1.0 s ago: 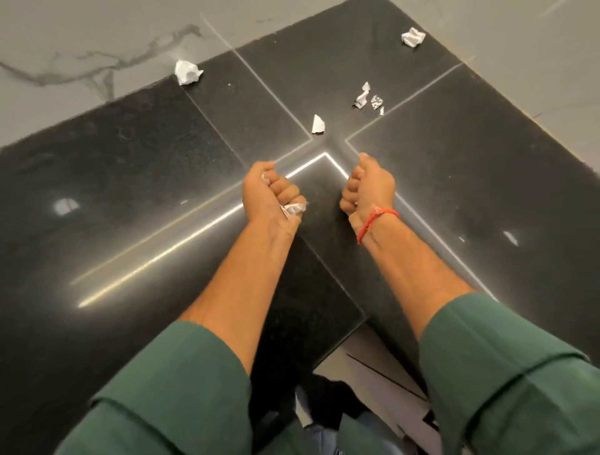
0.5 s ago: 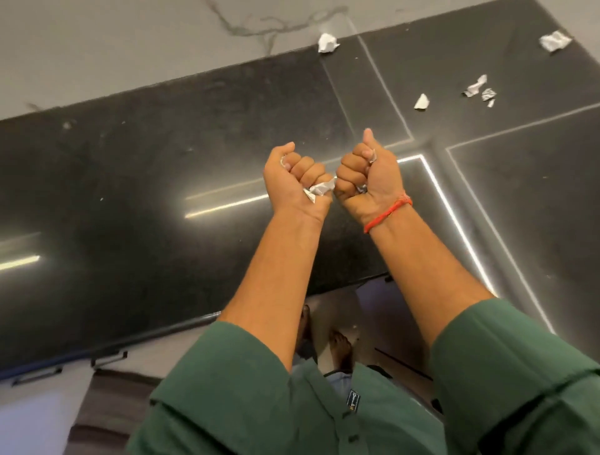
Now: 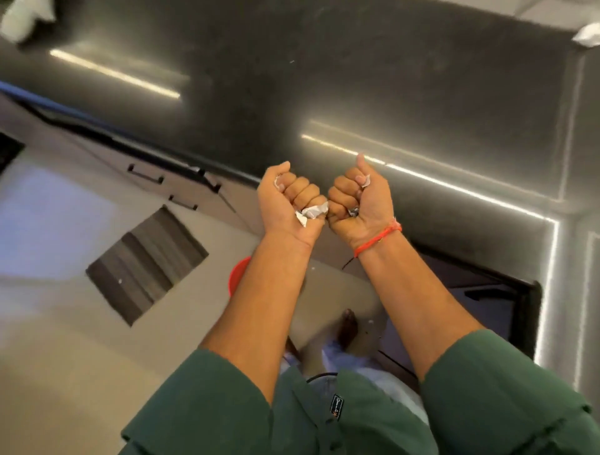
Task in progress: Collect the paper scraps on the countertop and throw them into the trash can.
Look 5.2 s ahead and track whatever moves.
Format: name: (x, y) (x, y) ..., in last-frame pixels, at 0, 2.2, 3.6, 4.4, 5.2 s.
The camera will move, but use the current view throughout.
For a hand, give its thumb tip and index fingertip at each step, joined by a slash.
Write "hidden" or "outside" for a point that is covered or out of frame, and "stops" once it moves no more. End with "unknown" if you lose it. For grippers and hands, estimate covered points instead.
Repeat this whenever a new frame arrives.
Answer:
crumpled white paper ball: (588, 36) (588, 36) (588, 36) (588, 36) outside
left hand: (293, 168)/(281, 195) (252, 202)/(223, 167) outside (599, 80)/outside outside
right hand: (356, 157)/(363, 186) (288, 192)/(301, 164) outside outside outside

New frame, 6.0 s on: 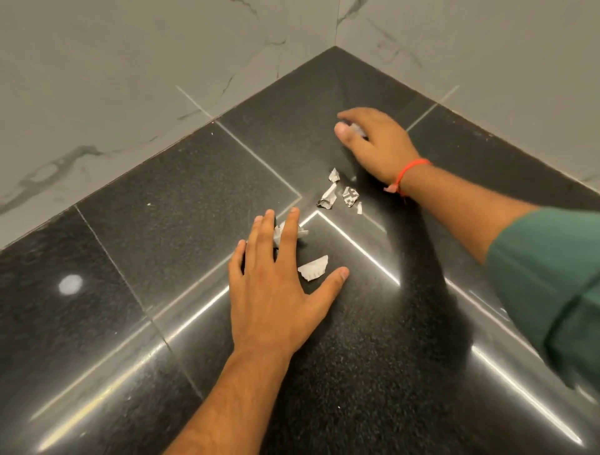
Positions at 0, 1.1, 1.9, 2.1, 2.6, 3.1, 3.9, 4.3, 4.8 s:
crumpled white paper ball: (283, 233) hidden hidden hidden (308, 351) hidden hidden hidden hidden
flat white paper scrap: (313, 268) (313, 268) (313, 268) (313, 268) (318, 268) (265, 315) outside outside outside
small printed paper scrap: (350, 196) (448, 325) (459, 392) (458, 392) (441, 385) (467, 434) outside outside outside
left hand: (343, 268)/(294, 206) (316, 309)/(305, 353) (365, 283)/(387, 262) (333, 313)/(348, 299) (328, 353)/(325, 342) (283, 446)/outside outside outside unknown
right hand: (339, 126)/(340, 123) (466, 296)/(454, 340) (484, 356)/(470, 414) (480, 354)/(467, 414) (460, 352)/(451, 411) (485, 399)/outside outside unknown

